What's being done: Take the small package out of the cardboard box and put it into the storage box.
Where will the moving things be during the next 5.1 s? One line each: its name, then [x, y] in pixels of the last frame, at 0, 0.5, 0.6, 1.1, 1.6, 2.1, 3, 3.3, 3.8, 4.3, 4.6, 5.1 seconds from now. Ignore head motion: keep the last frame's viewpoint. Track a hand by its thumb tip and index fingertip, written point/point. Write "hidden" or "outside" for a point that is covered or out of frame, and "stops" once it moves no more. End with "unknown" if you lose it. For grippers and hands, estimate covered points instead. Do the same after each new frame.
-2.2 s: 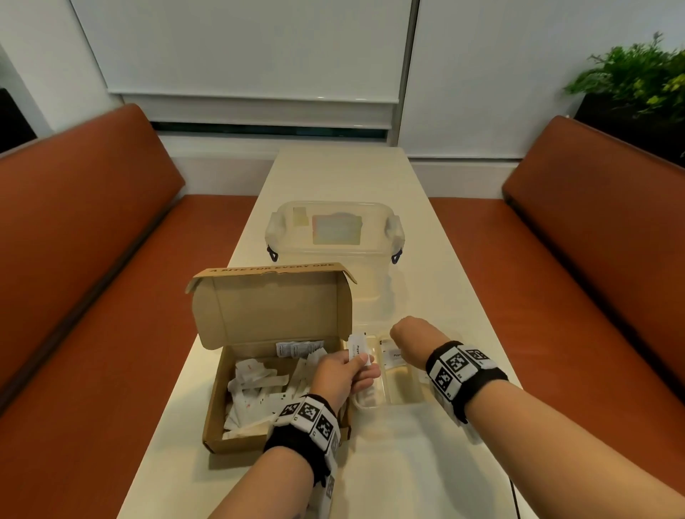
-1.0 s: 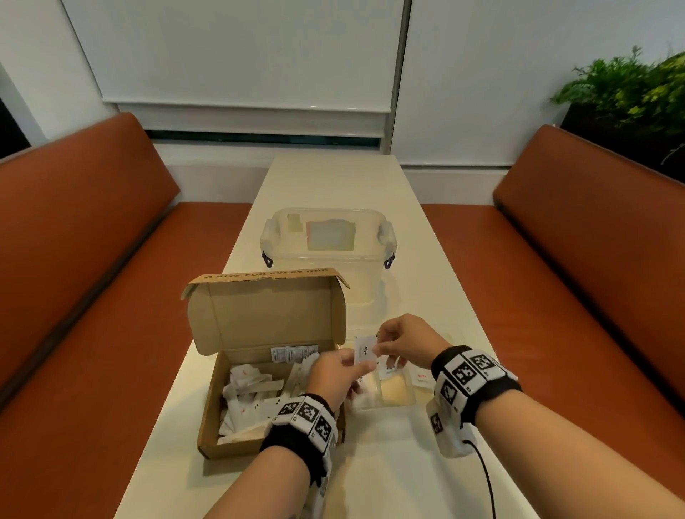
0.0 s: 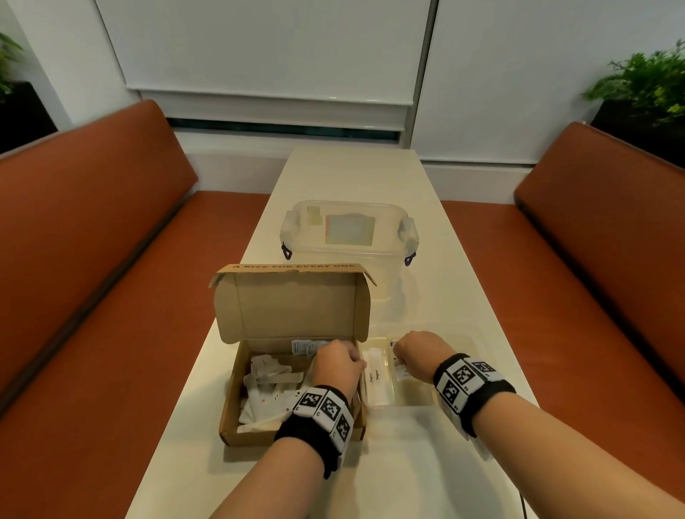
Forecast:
bunch of small white packets: hidden hidden hidden hidden hidden [325, 372] [339, 369] [333, 383] [325, 392] [314, 346] [320, 363] [320, 354]
left hand: [364, 358]/[361, 361] [364, 360]/[363, 363] [364, 360]/[363, 364] [362, 361]/[362, 365] [364, 358]/[359, 369] [329, 385]/[295, 368] [335, 384]/[333, 382] [323, 421]/[312, 392] [320, 408]/[314, 395] [324, 345]/[327, 338] [334, 365]/[337, 349] [328, 348]/[334, 340]
right hand: [414, 354]/[408, 358] [406, 355]/[408, 348] [424, 342]/[428, 337] [501, 373]/[490, 352] [501, 373]/[492, 354] [345, 359]/[341, 362] [343, 382]/[341, 374] [347, 382]/[342, 375] [344, 383]/[341, 375] [343, 338]/[342, 337] [340, 331]/[336, 330] [356, 329]/[347, 334]

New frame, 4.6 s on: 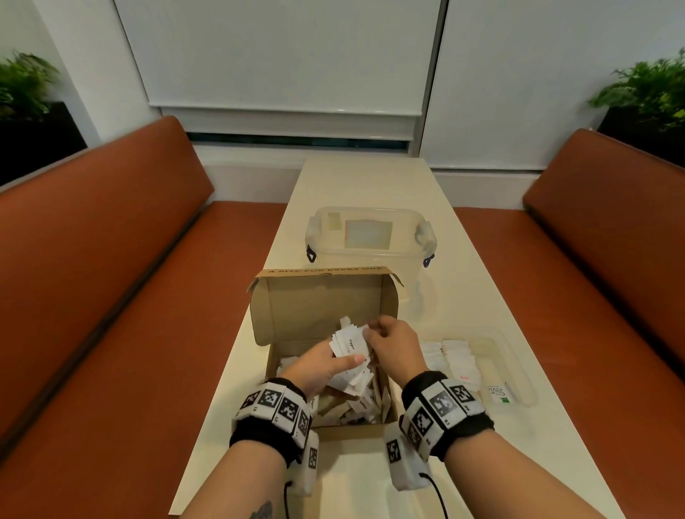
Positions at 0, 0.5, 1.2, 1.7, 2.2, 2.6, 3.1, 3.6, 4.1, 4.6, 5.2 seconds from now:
bunch of small white packets: [351, 356] [351, 348] [371, 348] [376, 355] [392, 358] [396, 355] [395, 356] [417, 364] [420, 366] [421, 370] [411, 369]
small white packet: hidden hidden [386, 336] [398, 346] [417, 352] [426, 346] [444, 338] [436, 347] [440, 347] [456, 345] [471, 364]
small white packet with red print: hidden hidden hidden hidden hidden hidden hidden hidden hidden [443, 365] [427, 361]
left hand: [364, 358]/[365, 344] [359, 342]/[363, 336] [379, 339]/[381, 333] [385, 347]/[384, 337] [402, 350]/[401, 339] [409, 351]/[406, 340] [404, 352]/[402, 345] [430, 352]/[429, 341] [432, 356]/[430, 345] [434, 367]/[429, 355] [417, 361]/[411, 351]
right hand: [368, 326]/[364, 326] [384, 325]/[376, 329] [391, 329]/[396, 333] [408, 343]/[408, 343] [426, 347]/[425, 351] [430, 350]/[433, 345] [449, 338]/[449, 342] [440, 352]/[445, 355] [448, 351]/[449, 353] [471, 341]/[468, 346] [482, 360]/[478, 353]

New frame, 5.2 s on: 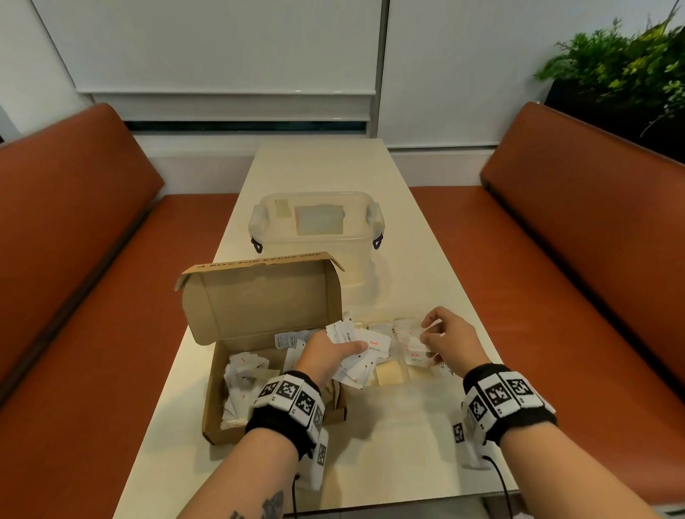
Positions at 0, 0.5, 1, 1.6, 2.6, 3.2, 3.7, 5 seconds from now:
bunch of small white packets: [359, 353] [365, 372] [367, 373] [366, 372] [373, 347] [375, 347] [360, 353] [360, 358]
small white packet: [418, 341] [407, 339] [404, 339] [404, 338] hidden [420, 355] hidden hidden
small white packet with red print: [375, 344] [384, 369] [387, 371] [385, 370] [396, 332] [402, 329] [411, 336] hidden
left hand: [364, 344]/[359, 335] [374, 369]/[368, 361] [376, 372]/[370, 364] [374, 373]/[369, 364] [390, 333]/[388, 325] [388, 335]/[387, 330] [369, 341]/[369, 334] [373, 344]/[372, 334]
right hand: [428, 336]/[424, 330] [416, 351]/[410, 344] [416, 345]/[413, 346] [418, 342]/[406, 334] [397, 344]/[405, 341] [402, 335]/[405, 335] [425, 341]/[421, 345] [352, 330]/[366, 333]

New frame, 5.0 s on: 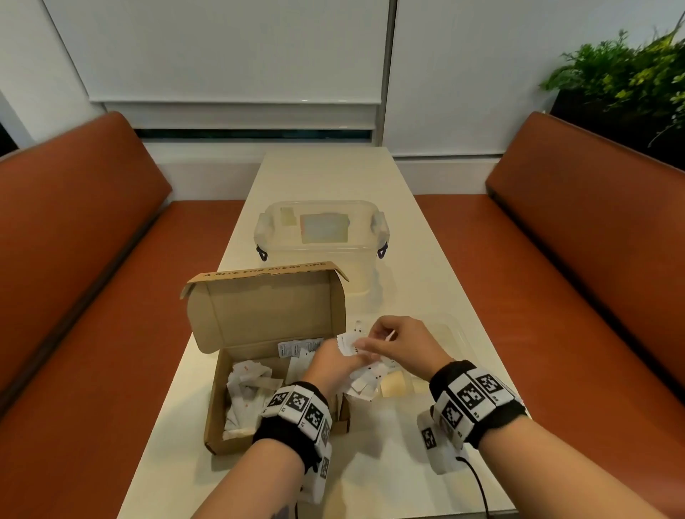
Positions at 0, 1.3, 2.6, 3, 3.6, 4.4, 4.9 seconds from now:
bunch of small white packets: [364, 369] [354, 364] [358, 366] [342, 373] [340, 376] [359, 380] [354, 370]
small white packet: [350, 342] [370, 343] [374, 341] [384, 352] [381, 356] hidden hidden
small white packet: hidden hidden hidden hidden hidden [350, 351] [365, 344]
left hand: [377, 355]/[376, 345] [362, 340]/[359, 338] [365, 345]/[365, 343] [348, 352]/[346, 354] [350, 356]/[348, 358] [372, 364]/[365, 360] [354, 344]/[356, 342]
right hand: [356, 341]/[370, 344] [367, 349]/[371, 342] [372, 346]/[370, 337] [391, 348]/[388, 348] [390, 347]/[385, 345] [346, 357]/[363, 349] [367, 346]/[374, 341]

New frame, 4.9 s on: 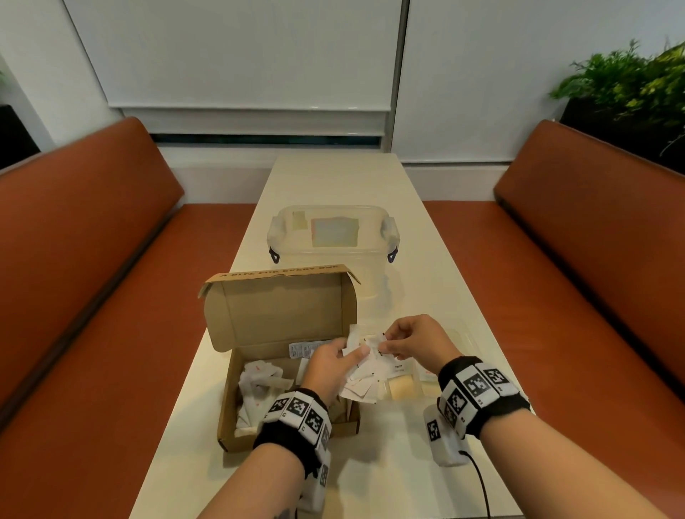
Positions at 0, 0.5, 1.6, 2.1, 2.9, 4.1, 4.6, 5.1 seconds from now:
bunch of small white packets: [364, 371] [362, 374] [352, 382] [367, 383] [357, 371] [337, 368] [334, 370] [346, 372]
small white packet: [376, 347] [377, 348] [392, 361] [393, 362] [396, 365] hidden hidden hidden
narrow white stick packet: hidden [357, 339] [346, 349] [362, 346] [379, 334] [369, 366] hidden hidden
left hand: [365, 346]/[366, 344] [371, 350]/[371, 345] [359, 360]/[360, 357] [377, 355]/[378, 353] [365, 351]/[363, 349] [334, 348]/[335, 339] [332, 350]/[333, 341] [341, 353]/[341, 344]
right hand: [377, 348]/[384, 343] [380, 351]/[381, 348] [401, 352]/[399, 353] [360, 329]/[371, 347] [389, 330]/[379, 330] [372, 362]/[374, 357] [365, 379]/[360, 356] [364, 380]/[361, 354]

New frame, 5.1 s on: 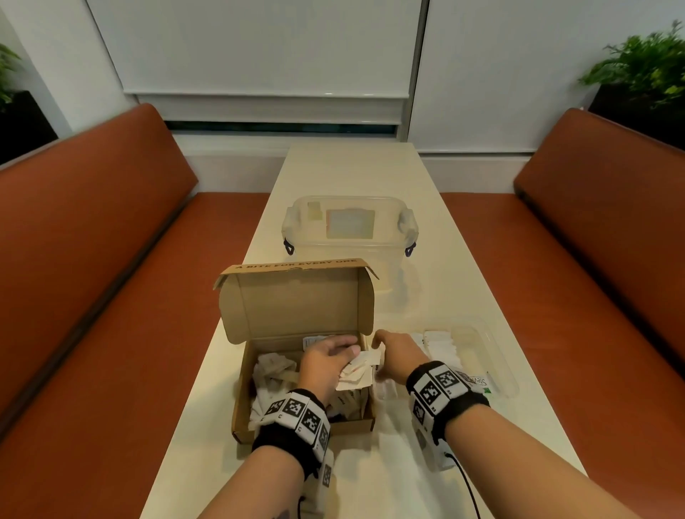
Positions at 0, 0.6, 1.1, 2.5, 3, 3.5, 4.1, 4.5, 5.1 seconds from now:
bunch of small white packets: [361, 368] [395, 357] [414, 355] [401, 361] [401, 362] [402, 364] [397, 364] [378, 363] [377, 363]
small white packet: hidden [414, 343] [434, 334] [445, 361] [439, 354] [441, 354] [448, 373] [448, 373] hidden
small white packet: hidden hidden hidden hidden hidden hidden [406, 342] [411, 356] [410, 359]
left hand: [356, 348]/[357, 339] [400, 339]/[390, 337] [414, 350]/[415, 339] [400, 358]/[401, 346] [401, 358]/[400, 345] [403, 358]/[404, 345] [401, 358]/[398, 347] [377, 355]/[371, 344] [377, 356]/[371, 347]
right hand: [379, 376]/[376, 349] [400, 357]/[406, 348] [439, 329]/[435, 328] [462, 354]/[450, 356] [451, 359]/[443, 358] [441, 363]/[447, 351] [404, 333]/[408, 336] [419, 339]/[412, 341] [416, 350]/[405, 355]

